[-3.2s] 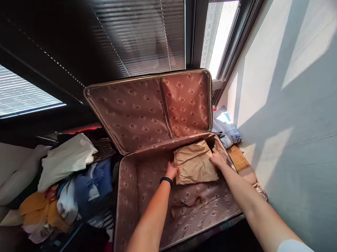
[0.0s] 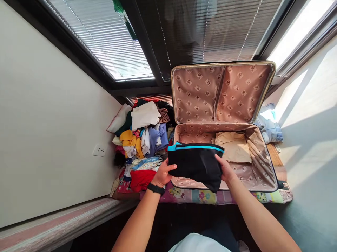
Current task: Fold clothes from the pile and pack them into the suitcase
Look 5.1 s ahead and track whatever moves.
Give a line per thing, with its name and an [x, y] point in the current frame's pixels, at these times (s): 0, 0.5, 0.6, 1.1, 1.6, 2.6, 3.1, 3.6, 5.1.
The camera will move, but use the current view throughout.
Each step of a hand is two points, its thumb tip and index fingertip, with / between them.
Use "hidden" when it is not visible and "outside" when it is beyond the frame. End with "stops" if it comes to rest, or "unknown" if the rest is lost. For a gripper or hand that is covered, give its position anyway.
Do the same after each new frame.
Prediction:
black garment with cyan trim: [196, 165] [225, 157] [230, 149] [229, 144] [229, 146] [236, 148] stops
red garment: [142, 180] [142, 180] [142, 180] [142, 180] [142, 180] [148, 180] [144, 181] [157, 163] [197, 153]
left hand: [177, 168]/[178, 158] [211, 157]/[211, 152] [220, 144]/[219, 141] [220, 144]/[215, 137] [224, 155]/[222, 146] [148, 178]/[139, 182] [134, 176]/[134, 178] [147, 155]/[150, 156] [191, 155]/[197, 150]
right hand: [213, 157]/[208, 157] [236, 150]/[236, 148] [242, 144]/[243, 141] [235, 144]/[238, 137] [230, 148]/[234, 141] [207, 162]/[208, 155] [205, 169]/[204, 165] [181, 166]/[182, 156] unknown

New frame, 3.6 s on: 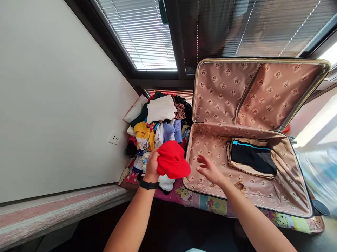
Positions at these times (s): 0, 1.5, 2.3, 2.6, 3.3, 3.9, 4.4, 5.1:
red garment: [172, 160] [221, 157] [207, 159] [200, 153] [206, 169] [211, 208] [167, 215] [128, 188]
left hand: [163, 150]/[165, 152] [214, 158]/[220, 154] [184, 159]/[180, 161] [174, 154]/[177, 149] [190, 164]/[183, 169] [208, 230]/[210, 230] [152, 198]/[159, 196] [120, 186]/[125, 182]

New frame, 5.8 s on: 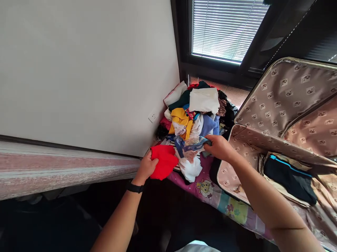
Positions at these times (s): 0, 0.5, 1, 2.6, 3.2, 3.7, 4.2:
red garment: [164, 161] [192, 153] [192, 163] [197, 167] stops
blue and white patterned garment: [191, 146] [212, 146] [203, 157] [205, 163] stops
light blue folded shirt: [208, 125] [208, 125] [208, 125] [201, 131] [230, 144] [240, 177] [276, 193]
left hand: [158, 159]/[160, 151] [203, 157]/[198, 145] [194, 147]/[195, 151] [190, 128]/[188, 124] unknown
right hand: [205, 145]/[205, 147] [206, 144]/[206, 143] [204, 161]/[209, 165] [205, 125]/[206, 125] [222, 172]/[225, 170] [272, 183]/[266, 179] [297, 196]/[279, 183]

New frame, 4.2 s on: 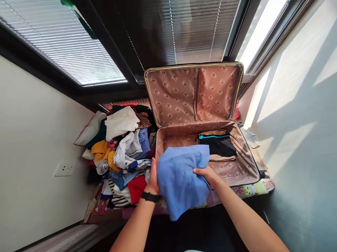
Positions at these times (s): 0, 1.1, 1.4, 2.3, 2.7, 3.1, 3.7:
light blue folded shirt: [183, 178] [216, 145] [216, 145] [220, 146] stops
light blue folded shirt: [144, 142] [144, 142] [144, 142] [142, 135] [137, 136] [136, 138] [182, 156]

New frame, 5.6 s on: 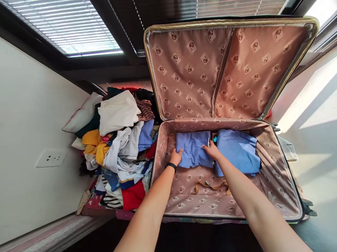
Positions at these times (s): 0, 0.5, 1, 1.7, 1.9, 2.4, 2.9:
light blue folded shirt: [194, 149] [194, 149] [195, 147] [241, 148] [238, 148] [249, 153] [249, 153]
blue shirt bundled with pale garment: [145, 135] [145, 135] [145, 135] [145, 135] [145, 135] [147, 128] [144, 130]
left hand: [181, 149]/[179, 149] [182, 148]/[179, 148] [182, 149]/[180, 146] [226, 155]/[222, 149] [223, 159]/[221, 152] [151, 138]/[147, 132] [135, 140]/[134, 131]
right hand: [202, 145]/[205, 138] [205, 150]/[210, 141] [202, 149]/[203, 138] [243, 152]/[248, 143] [233, 150]/[238, 144] [235, 149]/[242, 145] [219, 158]/[223, 149]

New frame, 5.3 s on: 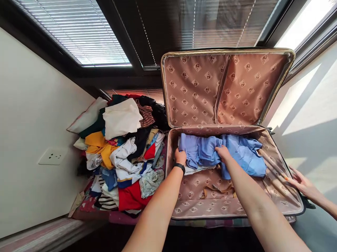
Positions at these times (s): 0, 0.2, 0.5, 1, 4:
navy folded garment: [140, 140] [140, 140] [140, 140] [140, 140] [164, 177]
left hand: [186, 152]/[183, 146] [186, 152]/[181, 146] [183, 151]/[174, 147] [183, 162]/[179, 155] [147, 175]/[150, 163]

